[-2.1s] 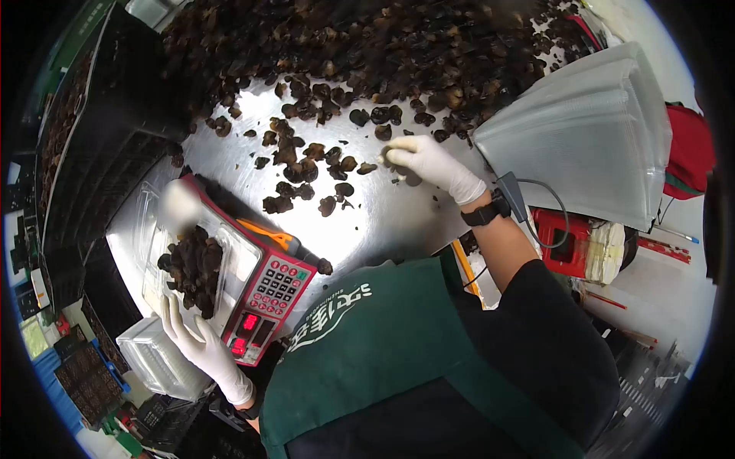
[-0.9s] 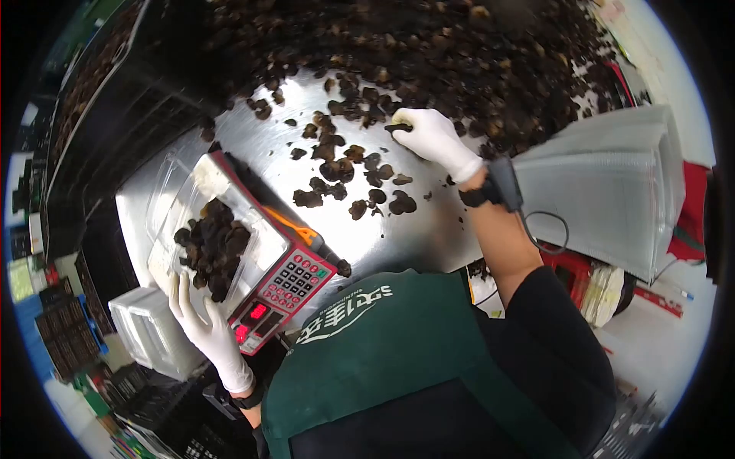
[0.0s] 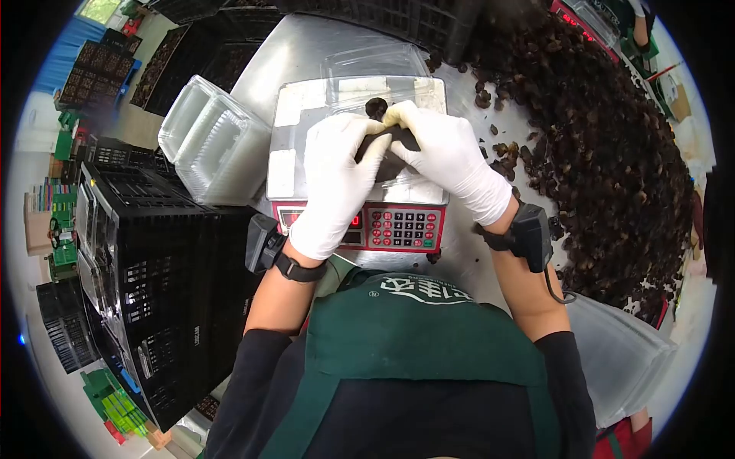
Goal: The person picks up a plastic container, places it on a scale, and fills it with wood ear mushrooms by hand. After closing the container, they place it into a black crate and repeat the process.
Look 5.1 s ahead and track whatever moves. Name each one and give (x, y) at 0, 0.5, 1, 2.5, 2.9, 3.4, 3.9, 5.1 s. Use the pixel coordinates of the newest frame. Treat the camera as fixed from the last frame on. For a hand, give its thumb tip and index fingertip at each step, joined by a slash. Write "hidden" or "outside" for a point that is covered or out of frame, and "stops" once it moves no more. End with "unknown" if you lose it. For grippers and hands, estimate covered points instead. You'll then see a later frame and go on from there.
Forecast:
small handful of wood ear mushrooms: hidden hidden hidden (549, 245) (545, 231) (559, 197) (580, 206) (494, 125)
left hand: (382, 141)/(379, 129) (361, 143)/(354, 138) (375, 153)/(369, 129) (304, 143)/(306, 117) (313, 138)/(317, 113) (303, 147)/(305, 124) stops
right hand: (395, 144)/(392, 119) (404, 157)/(401, 108) (414, 166)/(412, 124) (562, 250)/(568, 237) (545, 228)/(551, 228) (562, 189)/(552, 184) (588, 190)/(580, 191) (485, 130)/(488, 113)

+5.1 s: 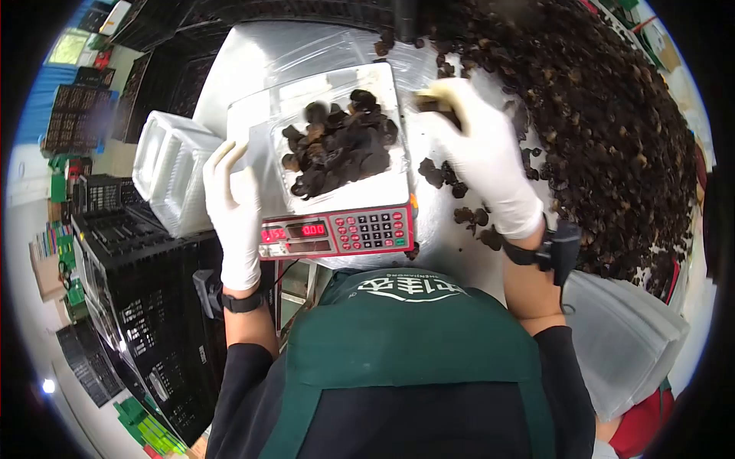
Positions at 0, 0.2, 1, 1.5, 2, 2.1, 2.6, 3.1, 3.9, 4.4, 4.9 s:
clear plastic clamshell container: (336, 135) (336, 135) (346, 123) (337, 148) (329, 143) (328, 142) (329, 141) (163, 271) (82, 319) hidden hidden
clear plastic clamshell container: hidden hidden hidden hidden hidden hidden hidden hidden (103, 234) (162, 166) (154, 125)
small handful of wood ear mushrooms: (439, 109) (320, 140) hidden hidden hidden hidden hidden hidden hidden hidden hidden
left hand: (246, 171)/(242, 146) (239, 172)/(236, 145) (271, 90)/(254, 76) (259, 200)/(271, 169) (283, 203)/(258, 155) (284, 206)/(260, 158) (292, 198)/(295, 184) (167, 317)/(147, 268) (108, 303)/(83, 284) (190, 196)/(188, 197) (191, 183)/(183, 173)
right hand: (428, 117)/(430, 96) (321, 155)/(306, 129) (474, 198)/(467, 186) (427, 142)/(409, 123) (396, 157)/(391, 122) (396, 157)/(393, 118) (393, 155)/(392, 116) (278, 232)/(292, 150) (413, 198)/(396, 164) (488, 237)/(477, 219) (535, 214)/(546, 192)

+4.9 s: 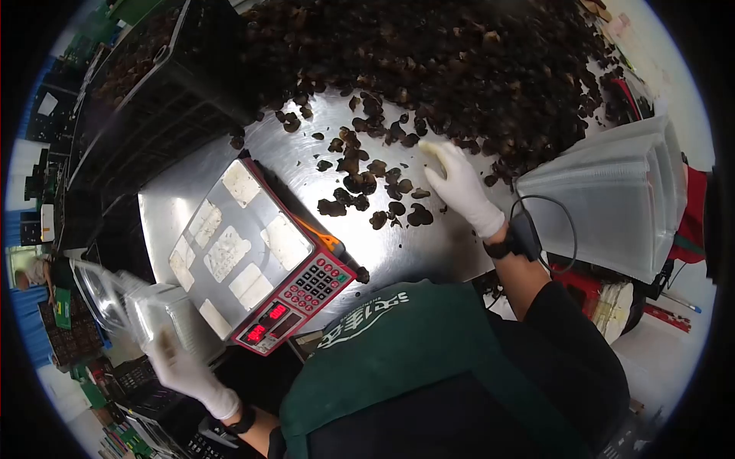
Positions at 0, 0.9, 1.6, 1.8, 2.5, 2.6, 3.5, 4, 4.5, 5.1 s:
clear plastic clamshell container: (124, 308) (218, 243) stops
tall stack of clear plastic containers: (609, 201) (609, 201) (609, 201) (609, 201) (609, 201) (609, 201) (609, 201) (609, 201) (609, 201) (624, 196)
bunch of wood ear mushroom scraps: (367, 184) (367, 184) (368, 203) (370, 214) (405, 214) (410, 216) (556, 296) (539, 275) hidden hidden
left hand: (168, 330)/(160, 327) (261, 295)/(245, 276) (354, 284)/(353, 252) (373, 269)/(354, 225) (406, 220)/(390, 197) (414, 226)/(394, 200) (561, 301)/(573, 282) (456, 288)/(466, 242) (422, 267)/(416, 228) (655, 194)/(641, 152)
right hand: (429, 171)/(424, 145) (376, 175)/(375, 161) (327, 175)/(313, 152) (353, 207)/(336, 195) (390, 209)/(386, 189) (397, 216)/(391, 196) (570, 295)/(574, 281) (539, 296)/(550, 283) (473, 263)/(479, 262) (625, 212)/(613, 198)

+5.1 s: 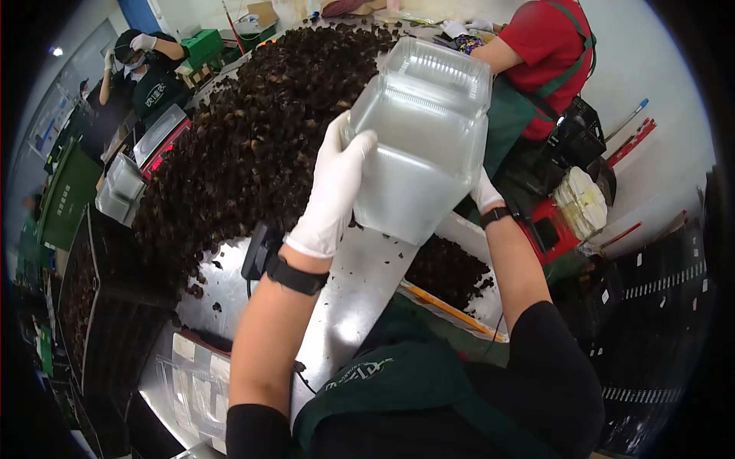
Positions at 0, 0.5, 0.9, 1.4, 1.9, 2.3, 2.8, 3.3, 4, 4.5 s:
tall stack of clear plastic containers: (419, 143) (378, 205) (403, 269) (306, 241) (123, 272) (125, 449) outside outside outside outside
left hand: (374, 131)/(357, 114) (259, 219)/(254, 180) (319, 342)/(321, 327) (290, 343)/(296, 326) (158, 414)/(161, 384) unknown

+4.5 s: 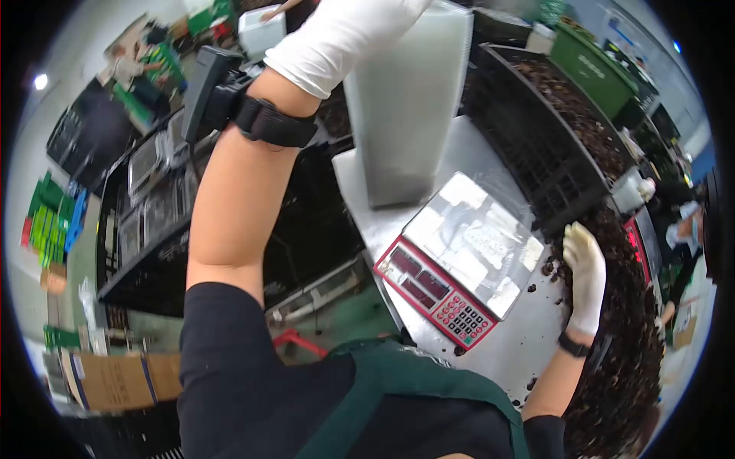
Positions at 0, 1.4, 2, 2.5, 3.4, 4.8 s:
handful of wood ear mushrooms: hidden hidden hidden hidden (569, 352) (476, 266)
left hand: outside (513, 323)/(535, 321) (478, 367)/(500, 362) (482, 375)/(500, 370) (476, 261)/(495, 241) (492, 248)/(490, 264)
right hand: (591, 237)/(575, 226) (556, 404)/(564, 413) (513, 385)/(543, 371) (540, 366)/(570, 360) (581, 340)/(580, 330) (519, 281)/(527, 259)

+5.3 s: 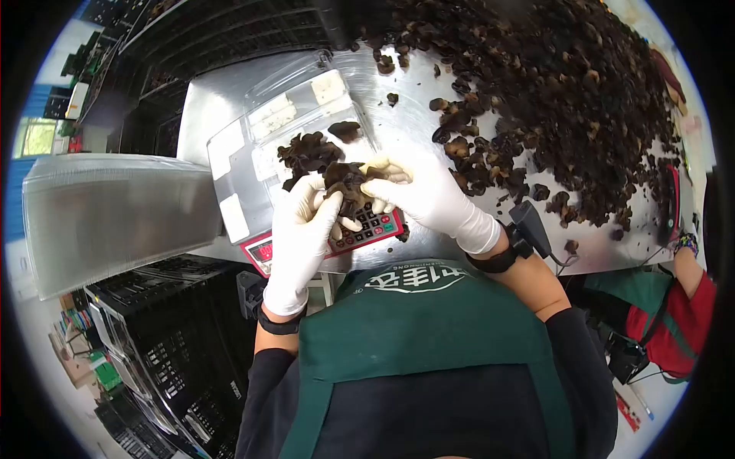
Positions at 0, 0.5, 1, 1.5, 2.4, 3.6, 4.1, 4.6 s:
handful of wood ear mushrooms: (347, 184) (316, 161) (316, 161) (316, 161) hidden hidden hidden hidden
handful of wood ear mushrooms: hidden hidden (483, 140) (457, 123) (300, 156) hidden hidden hidden
small handful of wood ear mushrooms: hidden hidden hidden hidden hidden (562, 202) (554, 192) (500, 172)
left hand: (339, 193)/(341, 181) (299, 177)/(297, 176) (283, 176)/(282, 162) (284, 179)/(283, 172) (254, 198)/(246, 198) (308, 167)/(303, 136) (306, 172)/(301, 139) (302, 175)/(299, 138)
right hand: (368, 188)/(358, 174) (445, 209)/(441, 180) (485, 160)/(493, 127) (458, 135)/(454, 109) (332, 172)/(289, 139) (565, 210)/(571, 194) (542, 194)/(548, 186) (492, 167)/(495, 153)

